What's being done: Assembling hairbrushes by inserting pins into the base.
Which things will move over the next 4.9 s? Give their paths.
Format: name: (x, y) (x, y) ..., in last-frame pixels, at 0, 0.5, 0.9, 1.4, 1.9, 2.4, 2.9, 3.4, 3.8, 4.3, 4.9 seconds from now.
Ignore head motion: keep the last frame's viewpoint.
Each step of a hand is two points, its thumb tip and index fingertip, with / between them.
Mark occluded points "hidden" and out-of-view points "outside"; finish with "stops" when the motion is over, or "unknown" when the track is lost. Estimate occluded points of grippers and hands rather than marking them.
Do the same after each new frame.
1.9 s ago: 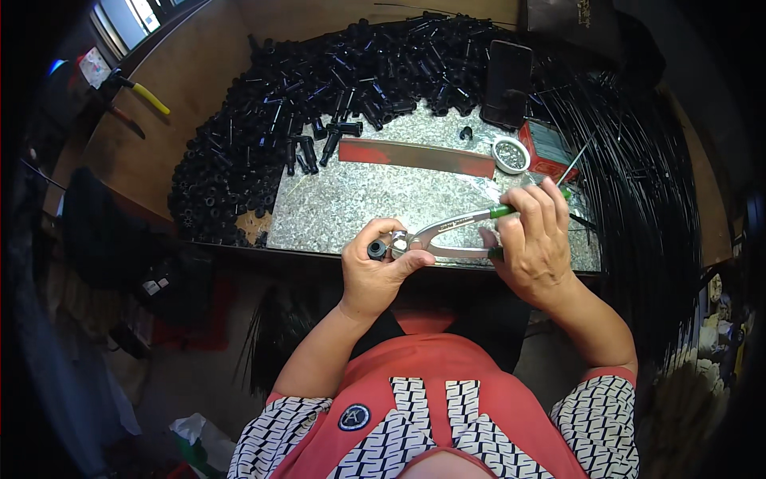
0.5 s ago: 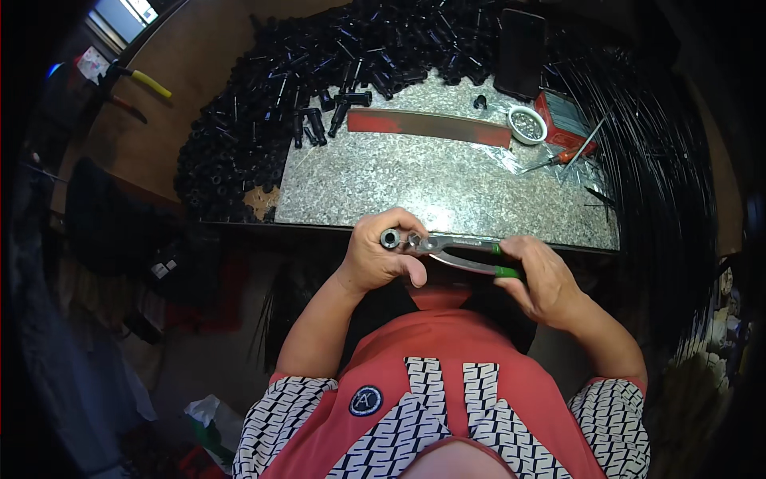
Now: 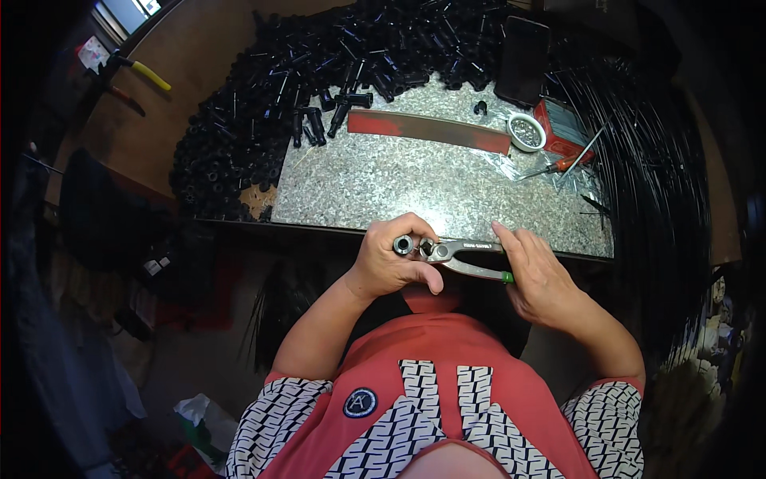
green-handled pincers: (469, 259) (458, 263) (455, 262) (475, 234) (501, 115) (499, 111) (487, 176) (479, 205) (477, 213) (440, 212) (439, 251)
black tubular runner assembly: (403, 245) (396, 242) (396, 245) (391, 244) (390, 261) (391, 261) (408, 237) (407, 244) (405, 245) (389, 242) (356, 234)
left hand: (445, 290)/(428, 243) (432, 284)/(424, 240) (433, 282)/(421, 241) (436, 274)/(417, 218) (437, 305)/(412, 220) (437, 298)/(410, 220) (458, 267)/(415, 192) (456, 273)/(414, 198) (453, 273)/(413, 199) (443, 278)/(397, 192) (402, 268)/(385, 200)
right hand: (515, 281)/(498, 228) (500, 290)/(480, 260) (478, 291)/(476, 266) (504, 244)/(506, 231) (529, 132)/(531, 127) (522, 132)/(527, 125) (441, 222)/(437, 224) (429, 247)/(425, 239) (426, 246)/(424, 235) (409, 254)/(417, 231) (482, 272)/(451, 224)

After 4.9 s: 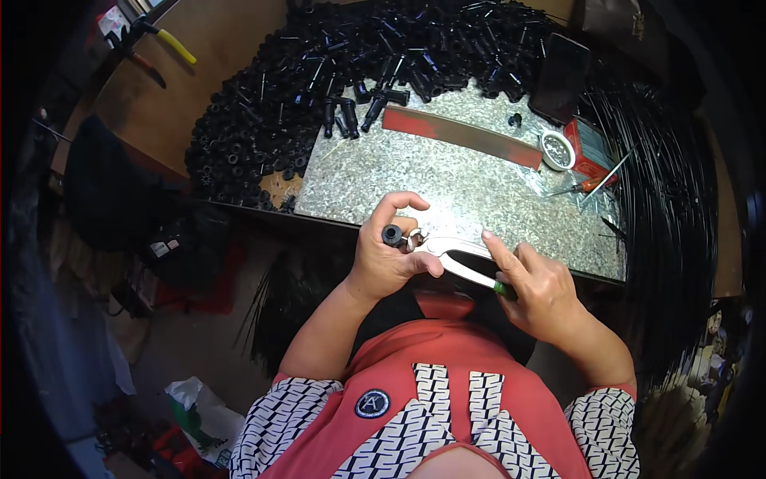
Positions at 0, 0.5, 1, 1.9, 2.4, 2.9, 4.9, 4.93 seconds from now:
green-handled pincers: (469, 260) (475, 256) (475, 264) (503, 232) (533, 220) stops
black tubular runner assembly: (393, 236) (403, 240) (405, 238) (329, 223) hidden hidden hidden hidden
bundle of thin black ribs: hidden hidden hidden hidden hidden (662, 208) (690, 61) (688, 58)
left hand: (442, 277)/(422, 204) (458, 278)/(429, 206) (462, 278)/(429, 203) (308, 228)/(313, 163) unknown
right hand: (507, 284)/(486, 236) (518, 271)/(499, 227) (517, 290)/(495, 235) (511, 269)/(516, 220) (644, 218)/(666, 205) (650, 210)/(663, 216) unknown

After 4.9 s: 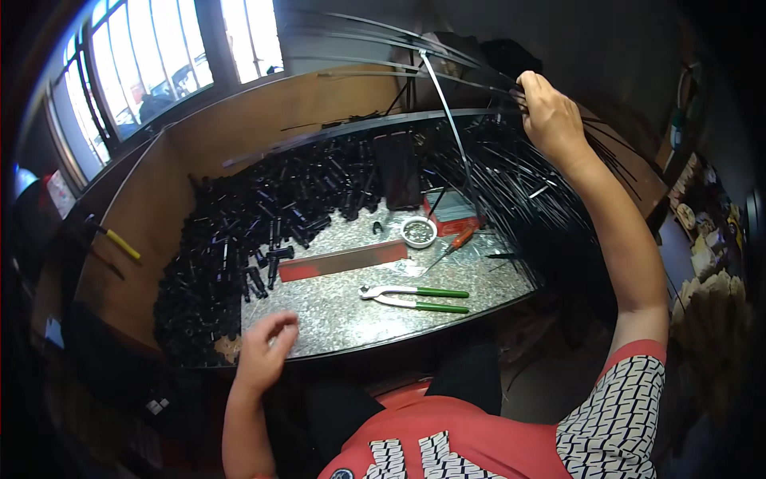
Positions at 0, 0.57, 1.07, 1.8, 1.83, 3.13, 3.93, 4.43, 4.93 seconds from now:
bundle of thin black ribs: (461, 72) (315, 177) (303, 193) (296, 236) (298, 238) (348, 319) (343, 303) stops
left hand: (290, 337)/(293, 327) (308, 211)/(265, 185) (340, 226)/(268, 186) (275, 217)/(274, 206) (276, 216)/(275, 206) (366, 366)/(361, 317) (370, 362)/(361, 317) (368, 362)/(355, 312) (369, 361)/(351, 312)
right hand: (527, 96)/(525, 85) (404, 148)/(398, 140) (337, 190)/(332, 175) (371, 307)/(378, 287) (376, 314)/(382, 298) (393, 373)/(398, 362) (510, 185)/(504, 177) (524, 175)/(519, 166) (514, 185)/(508, 175)

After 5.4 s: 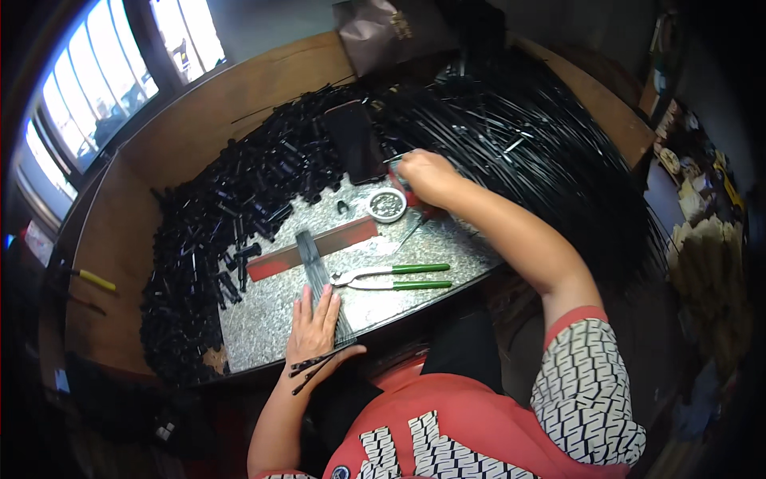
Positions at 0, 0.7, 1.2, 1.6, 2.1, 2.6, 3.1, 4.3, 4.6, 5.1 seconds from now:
right hand: (412, 180)/(406, 174) (413, 177)/(415, 178) (412, 170)/(413, 170) (414, 172)/(416, 173) (360, 210)/(343, 204) (336, 226)/(326, 221) (338, 226)/(323, 220) (328, 221)/(326, 218) (328, 219)/(326, 216) (320, 227)/(318, 225)

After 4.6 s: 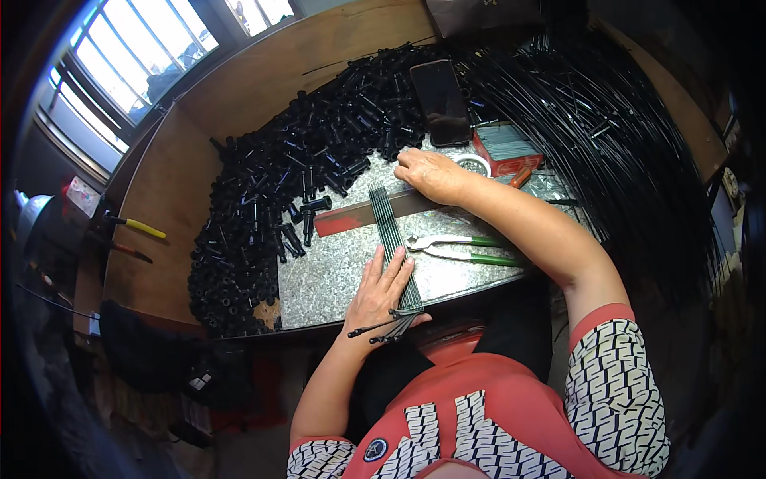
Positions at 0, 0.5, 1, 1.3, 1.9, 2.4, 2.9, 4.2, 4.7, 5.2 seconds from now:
thin metal wire: hidden hidden hidden hidden (473, 118) (401, 181) (398, 182) (388, 185) stops
right hand: (408, 178)/(406, 175) (398, 185)/(396, 182) (507, 136)/(509, 139) (513, 143)/(513, 146) (480, 140)/(475, 135) (422, 179)/(412, 174) (420, 180)/(410, 175) (409, 179)/(402, 177) stops

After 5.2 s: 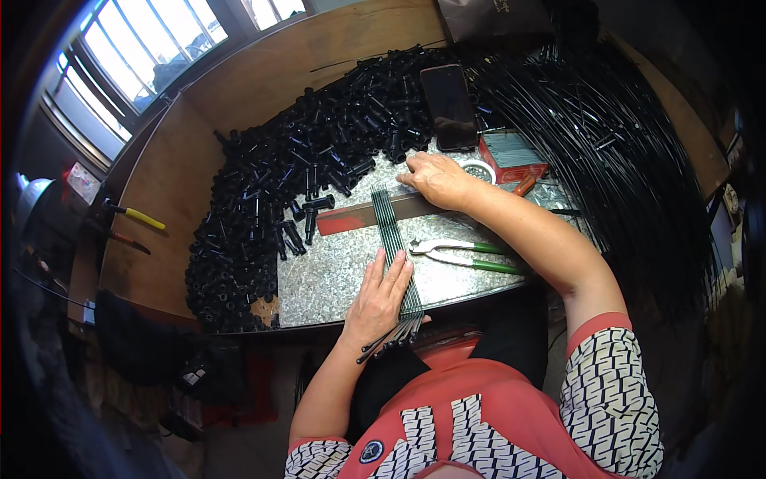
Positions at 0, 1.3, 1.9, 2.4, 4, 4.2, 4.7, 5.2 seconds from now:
bundle of thin black ribs: (394, 248) (394, 248) (394, 249) (393, 249) (394, 286) stops
thin metal wire: (393, 187) (391, 187) (388, 187) hidden hidden (412, 271) (404, 277) (423, 274)
right hand: (413, 183)/(406, 181) (412, 182)/(406, 180) (409, 183)/(400, 181) (444, 162)/(421, 150) (473, 212)/(455, 201) (470, 268)/(427, 260) (462, 273)/(415, 273) (463, 263)/(428, 245)

